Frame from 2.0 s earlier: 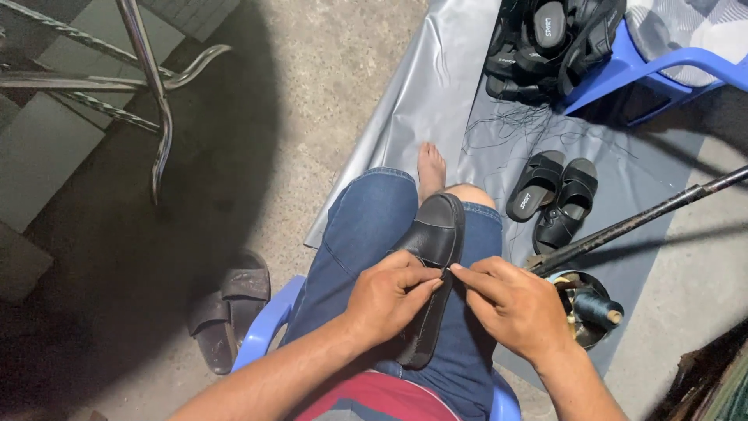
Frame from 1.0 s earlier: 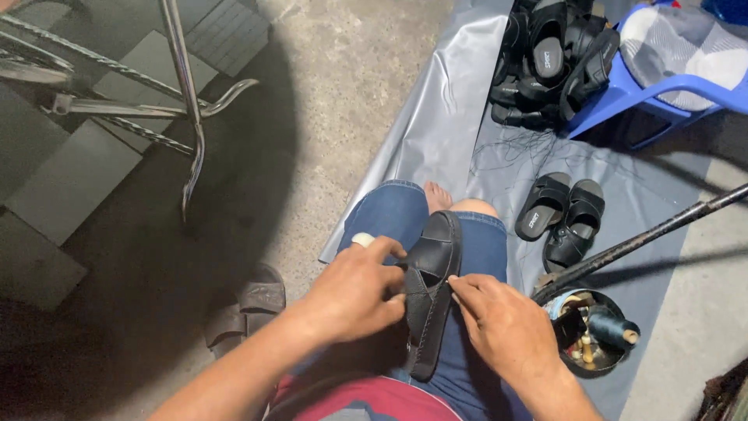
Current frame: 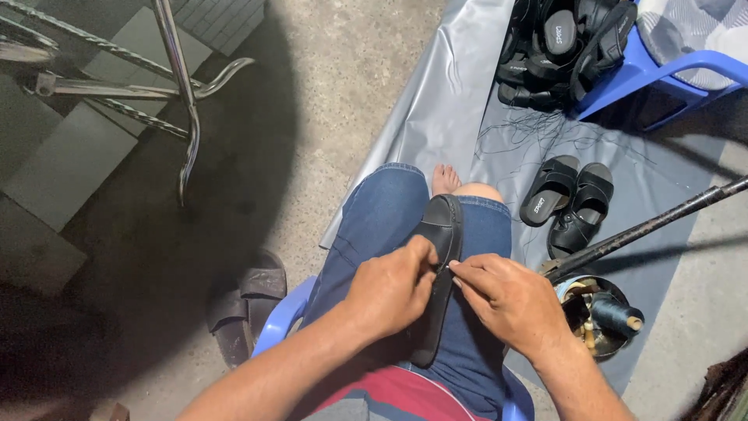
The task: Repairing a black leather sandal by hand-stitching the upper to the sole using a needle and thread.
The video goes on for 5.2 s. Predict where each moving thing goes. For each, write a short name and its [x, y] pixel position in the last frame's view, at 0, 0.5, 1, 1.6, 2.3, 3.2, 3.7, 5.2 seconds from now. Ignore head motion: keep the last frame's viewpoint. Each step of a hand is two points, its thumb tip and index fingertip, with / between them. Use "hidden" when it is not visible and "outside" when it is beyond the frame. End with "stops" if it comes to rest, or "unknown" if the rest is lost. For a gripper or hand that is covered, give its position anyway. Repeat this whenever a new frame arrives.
wooden-handled stitching awl: [448, 265] [448, 263] [470, 271] [498, 281] [474, 270] [708, 299] [492, 272] hidden
black stitching thread: [425, 270] [424, 267] [455, 270] [423, 269] [428, 260] hidden hidden hidden
left hand: [428, 276]/[428, 263] [413, 269]/[414, 258] [437, 266]/[428, 257] [410, 288]/[412, 267] [425, 262]/[415, 252] [394, 269]/[382, 278] [377, 300]/[388, 315] [239, 226]/[251, 201]
right hand: [460, 283]/[453, 268] [462, 278]/[455, 271] [494, 299]/[473, 265] [468, 277]/[470, 286] [446, 266]/[443, 265] outside [467, 267]/[462, 263] [488, 286]/[467, 262]

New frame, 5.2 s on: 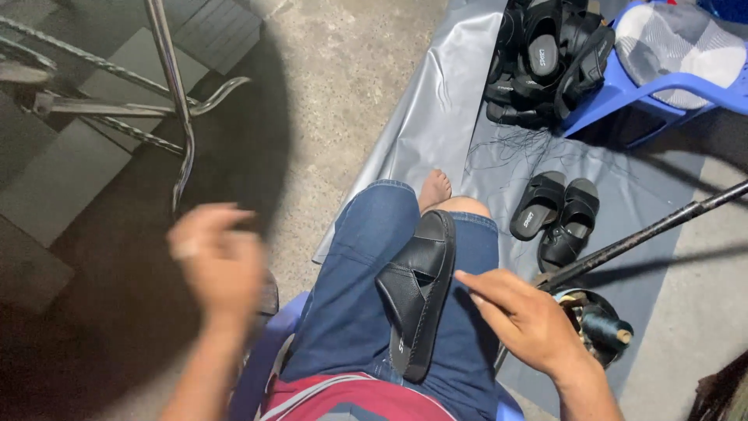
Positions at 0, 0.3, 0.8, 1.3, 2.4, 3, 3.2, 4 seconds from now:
left hand: [232, 243]/[245, 218] [429, 297]/[417, 274] [429, 292]/[431, 281] [433, 290]/[434, 282] [441, 294]/[444, 283] [432, 293]/[436, 279] [434, 292]/[437, 277] [421, 302]/[425, 299]
right hand: [477, 301]/[457, 277] [478, 302]/[452, 278] [477, 299]/[449, 277] [480, 297]/[450, 277] [468, 295]/[453, 276] [460, 287]/[448, 277] stops

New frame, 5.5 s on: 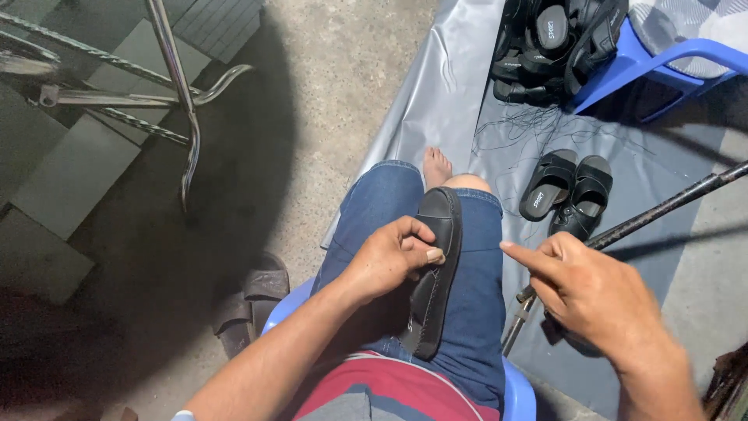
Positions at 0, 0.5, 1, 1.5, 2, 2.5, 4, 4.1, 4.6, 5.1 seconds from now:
black leather sandal: [432, 271] [431, 273] [432, 270] [426, 269] [428, 275] [430, 275] [545, 190] [517, 197] [446, 103] [426, 139]
wooden-handled stitching awl: [499, 246] [505, 272] [454, 276] [662, 224] [485, 262] [480, 281] outside [722, 68] [534, 180] [531, 188]
black stitching thread: [470, 250] [423, 263] [423, 260] [427, 259] [432, 259] [436, 258] hidden hidden hidden hidden
left hand: [439, 254]/[430, 244] [419, 280]/[408, 261] [423, 275]/[415, 252] [403, 267]/[392, 276] [387, 308]/[404, 325] [418, 263]/[426, 258] [347, 374]/[373, 224] [409, 391]/[401, 209] [392, 356]/[391, 226] [391, 347]/[399, 247]
right hand: [540, 282]/[507, 246] [474, 268]/[472, 268] [436, 272]/[430, 260] [653, 192]/[681, 174] [461, 257]/[459, 250] [452, 267]/[451, 260] [734, 44]/[710, 22] [689, 28]/[662, 8] [552, 88]/[525, 126] [551, 98]/[502, 133]

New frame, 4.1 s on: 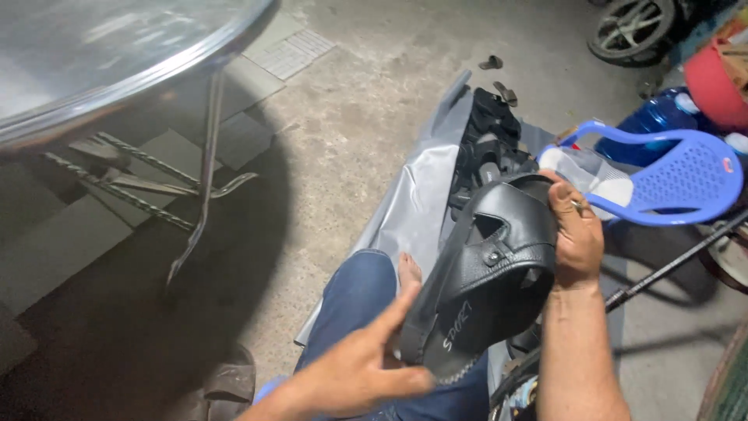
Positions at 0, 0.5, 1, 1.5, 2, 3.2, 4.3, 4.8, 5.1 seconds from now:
black leather sandal: [483, 275] [443, 208] [432, 227] [443, 285] [428, 362] [421, 341] [420, 354] [423, 346] [419, 341]
wooden-handled stitching awl: [577, 206] [492, 263] [492, 266] [566, 273] [470, 289] [443, 262] [458, 364] [509, 385] [442, 331]
left hand: [431, 379]/[412, 272] [422, 347]/[414, 273] [419, 344]/[415, 291] [355, 354]/[403, 323] [400, 362]/[404, 351] [416, 367]/[414, 357] [412, 360]/[402, 338] [419, 332]/[420, 311] [417, 314]/[417, 284]
right hand: [558, 186]/[545, 176] [497, 208]/[484, 228] [497, 213]/[471, 231] [605, 238]/[545, 202] [453, 298]/[444, 293] [433, 265]/[429, 264] [429, 362]/[444, 344] [487, 380]/[482, 376] [459, 355]/[442, 328]

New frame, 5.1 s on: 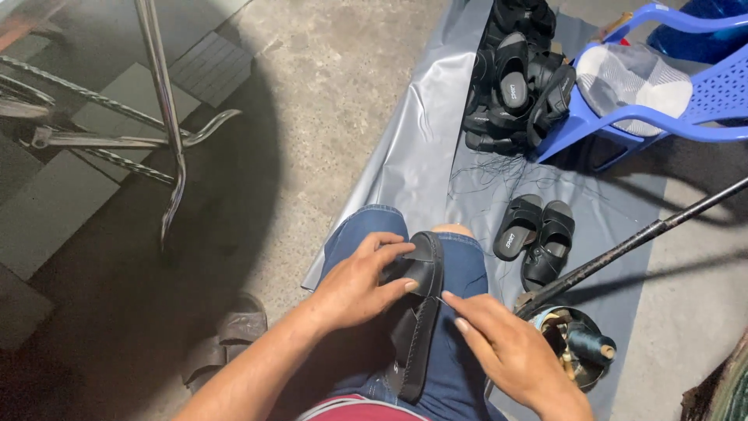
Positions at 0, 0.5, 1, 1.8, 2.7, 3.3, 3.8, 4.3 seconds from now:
black leather sandal: [414, 316] [418, 299] [423, 302] [419, 300] [429, 311] stops
wooden-handled stitching awl: [442, 299] [438, 287] [441, 289] [440, 283] [438, 292] stops
black stitching thread: hidden hidden hidden hidden hidden [440, 308] [420, 296] [420, 296]
left hand: [411, 286]/[412, 247] [433, 271]/[430, 259] [440, 277]/[437, 262] [447, 275]/[442, 265] [432, 326]/[436, 328] [432, 325]/[435, 324] [416, 309]/[403, 287] [422, 304]/[408, 288]
right hand: [462, 327]/[442, 296] [467, 309]/[442, 288] [469, 314]/[447, 289] [443, 293]/[447, 290] [454, 301]/[440, 291] [456, 297]/[441, 293] [456, 296]/[441, 292] [450, 297]/[444, 293]

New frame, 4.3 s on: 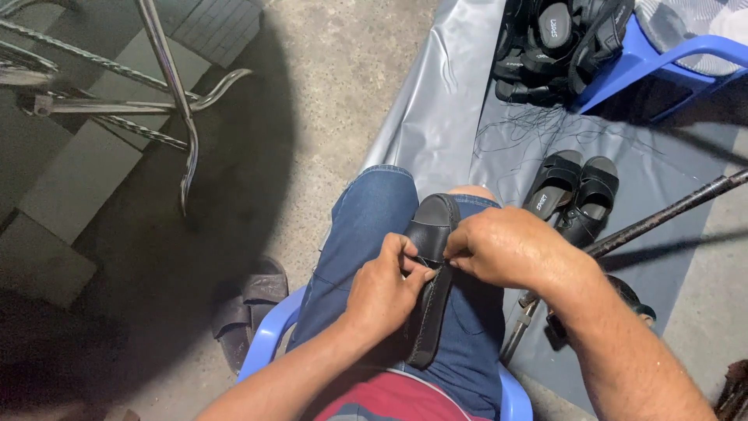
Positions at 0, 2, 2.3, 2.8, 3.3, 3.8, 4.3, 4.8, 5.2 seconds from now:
black leather sandal: [431, 281] [423, 280] [423, 281] [418, 283] [419, 280] [414, 280] [423, 280] stops
wooden-handled stitching awl: [444, 261] hidden hidden [465, 267] [469, 277] [459, 267] [448, 258] stops
black stitching thread: [423, 263] [475, 297] [450, 268] [441, 265] [430, 262] hidden hidden hidden hidden
left hand: [425, 272]/[410, 255] [422, 296]/[429, 290] [404, 288]/[398, 273] [374, 329]/[399, 355] [408, 273]/[417, 261] [349, 252]/[344, 228] [433, 278]/[438, 219] [436, 275]/[441, 218] [439, 277]/[444, 218]

